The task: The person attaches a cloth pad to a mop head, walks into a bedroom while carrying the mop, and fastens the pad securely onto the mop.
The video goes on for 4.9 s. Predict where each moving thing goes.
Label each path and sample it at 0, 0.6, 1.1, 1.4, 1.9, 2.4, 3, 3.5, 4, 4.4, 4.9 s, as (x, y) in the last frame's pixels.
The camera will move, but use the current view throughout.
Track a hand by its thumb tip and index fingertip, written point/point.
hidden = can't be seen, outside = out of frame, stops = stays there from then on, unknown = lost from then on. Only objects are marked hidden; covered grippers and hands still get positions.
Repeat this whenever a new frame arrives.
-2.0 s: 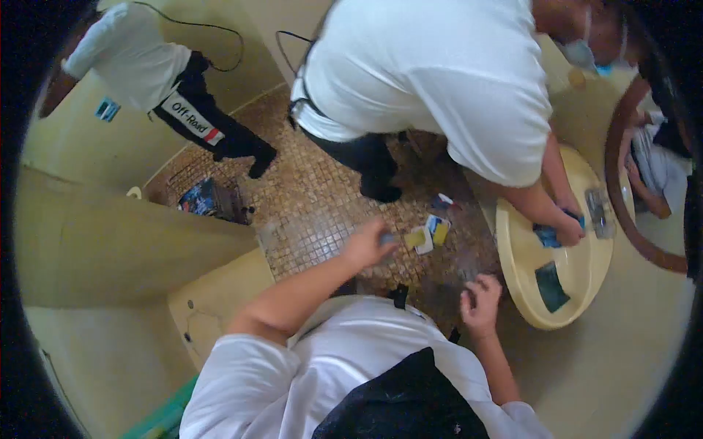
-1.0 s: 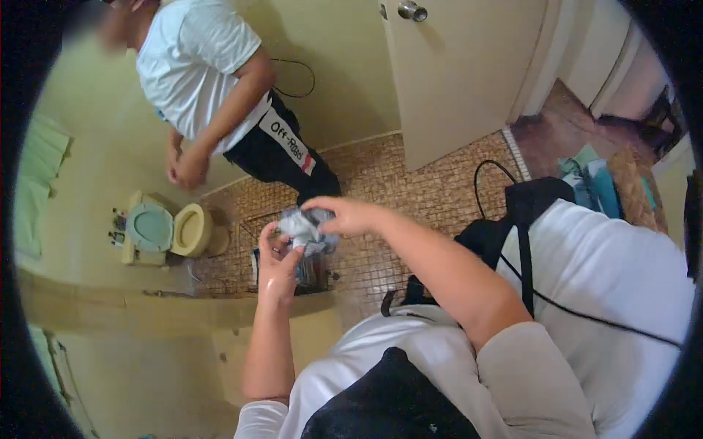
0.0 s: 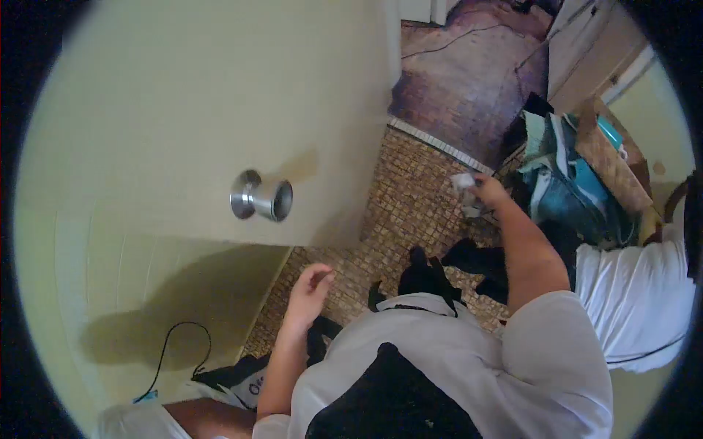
gray microfiber mop pad: (467, 191) (470, 155) (438, 38) (453, 3) outside outside outside hidden hidden hidden hidden
left hand: (332, 278)/(330, 270) (335, 204)/(332, 204) (371, 95)/(370, 98) (434, 6)/(429, 2) outside outside unknown
right hand: (468, 192)/(474, 179) (476, 147)/(479, 141) (443, 31)/(444, 27) outside outside outside unknown

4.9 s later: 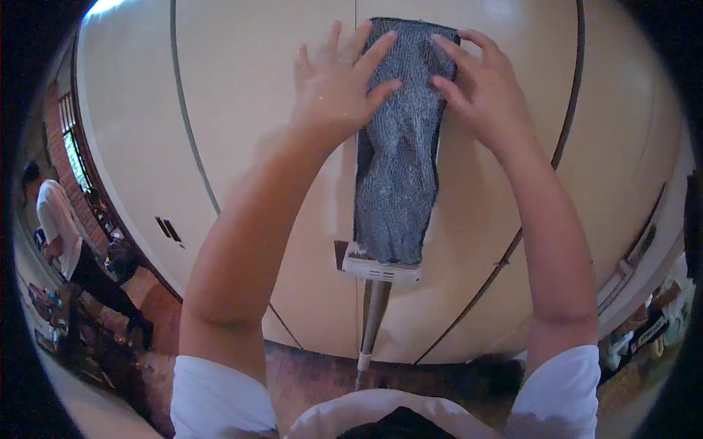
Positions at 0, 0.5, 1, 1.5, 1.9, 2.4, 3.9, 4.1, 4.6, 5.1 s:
gray microfiber mop pad: (402, 143) (394, 212) (394, 212) (391, 162) (393, 161) (395, 157) (400, 180) (404, 163) (397, 160) (399, 165)
left hand: (394, 84)/(389, 36) (349, 179)/(356, 143) (345, 189)/(346, 159) (355, 150)/(358, 165) (372, 133)/(374, 142) (355, 143)/(345, 143) (425, 136)/(411, 85) (392, 172)/(369, 135) (364, 214)/(352, 205) (361, 238)/(352, 217)
right hand: (443, 72)/(442, 42) (466, 373)/(459, 352) (445, 336)/(443, 320) (423, 158)/(425, 162) (430, 141)/(424, 142) (430, 137)/(436, 141) (437, 75)/(421, 53) (440, 126)/(454, 102) (409, 211)/(426, 203) (418, 221)/(420, 199)

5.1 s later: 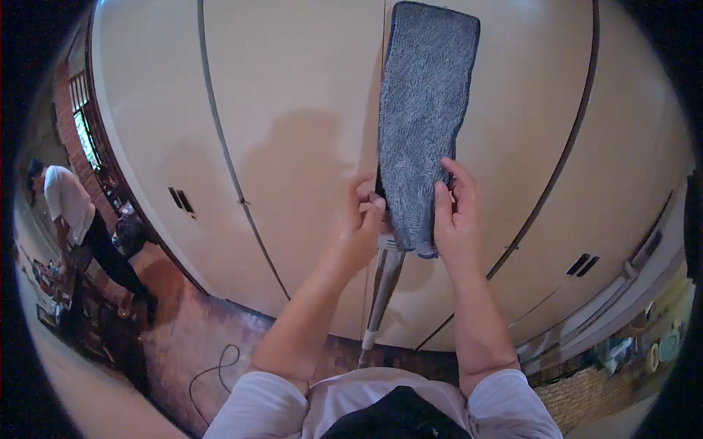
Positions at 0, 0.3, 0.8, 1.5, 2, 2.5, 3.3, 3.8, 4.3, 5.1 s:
gray microfiber mop pad: (423, 126) (420, 127) (423, 122) (430, 71) (414, 136) (419, 136) (423, 165) (433, 119) (448, 125) (608, 328)
flat mop with metal handle and white wringer: (388, 274) (388, 274) (388, 274) (388, 274) (388, 274) (388, 274) (388, 274) (388, 274) (386, 273) (455, 382)
left hand: (379, 201)/(370, 179) (368, 202)/(366, 182) (394, 125)/(377, 109) (436, 133)/(436, 90) (464, 93)/(472, 51) (477, 77)/(483, 34) (447, 117)/(452, 80) (435, 209)/(443, 164) (426, 227)/(434, 173) (424, 325)/(453, 289)
right hand: (442, 185)/(445, 162) (440, 188)/(438, 169) (442, 139)/(456, 140) (447, 139)/(452, 99) (444, 117)/(465, 87) (447, 125)/(471, 85) (447, 121)/(462, 93) (442, 223)/(456, 193) (376, 287)/(385, 276) (436, 375)/(464, 374)

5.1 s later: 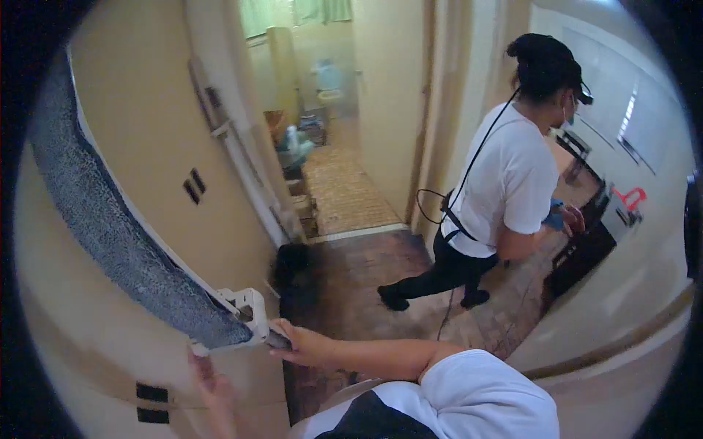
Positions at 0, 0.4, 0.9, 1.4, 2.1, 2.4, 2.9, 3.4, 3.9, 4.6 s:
gray microfiber mop pad: (110, 241) (420, 246) (562, 225) (508, 128) (606, 148) (608, 150) (594, 135) (619, 136) (635, 155) (635, 155)
flat mop with metal handle and white wringer: (269, 337) (435, 306) (526, 280) (541, 253) (596, 213) (595, 213) (605, 197) (622, 206) (626, 197) (629, 225)
left hand: (213, 377)/(183, 343) (440, 316)/(429, 293) (523, 285)/(519, 268) (551, 238)/(555, 235) (609, 176)/(601, 153) (600, 176)/(598, 162) (602, 140)/(603, 156) (605, 151)/(605, 162) (614, 143)/(617, 155) (615, 204)/(614, 207)
right hand: (273, 352)/(269, 324) (423, 324)/(426, 305) (508, 297)/(513, 281) (531, 279)/(535, 275) (574, 251)/(577, 255) (576, 250)/(580, 253) (584, 241)/(586, 243) (606, 212)/(607, 214) (608, 202)/(609, 202) (612, 226)/(613, 228)

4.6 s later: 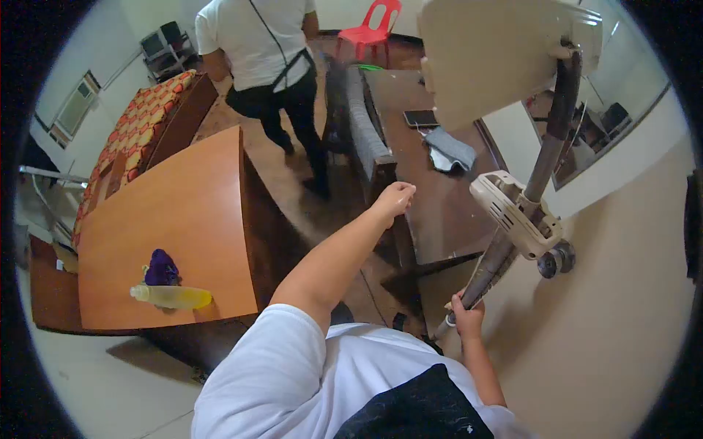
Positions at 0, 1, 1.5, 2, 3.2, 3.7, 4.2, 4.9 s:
gray microfiber mop pad: (449, 149) (452, 158) (360, 233) hidden hidden (606, 339) (603, 433) hidden
flat mop with metal handle and white wringer: (500, 255) (519, 262) (505, 250) (504, 266) (598, 334) (602, 367) outside hidden
left hand: (414, 187)/(414, 190) (444, 157)/(454, 149) (364, 255)/(372, 246) (321, 308)/(324, 272) (583, 298)/(582, 298) (616, 320)/(614, 325) (597, 430)/(605, 432) unknown
right hand: (453, 296)/(458, 296) (460, 298)/(464, 297) (461, 305)/(464, 301) (477, 345)/(471, 328) (578, 382)/(577, 374) (581, 383)/(584, 384) (569, 438)/outside outside

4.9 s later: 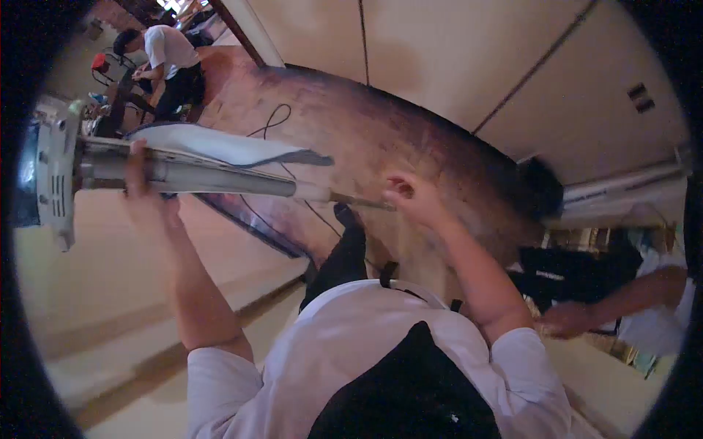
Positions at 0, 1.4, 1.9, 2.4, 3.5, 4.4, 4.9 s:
gray microfiber mop pad: (225, 146) hidden (139, 146) (148, 76) (266, 138) hidden hidden
flat mop with metal handle and white wringer: (165, 172) (204, 185) (167, 157) (141, 86) (208, 162) (254, 256) (240, 242)
left hand: (134, 145)/(138, 141) (115, 87)/(112, 98) (100, 104)/(99, 117) (129, 83)/(128, 95) (268, 152)/(249, 169) unknown
right hand: (388, 197)/(388, 182) (358, 103)/(355, 103) (333, 95)/(335, 94) (237, 59)/(235, 60) (239, 147)/(226, 155) (275, 218)/(252, 249) (260, 214)/(241, 242)

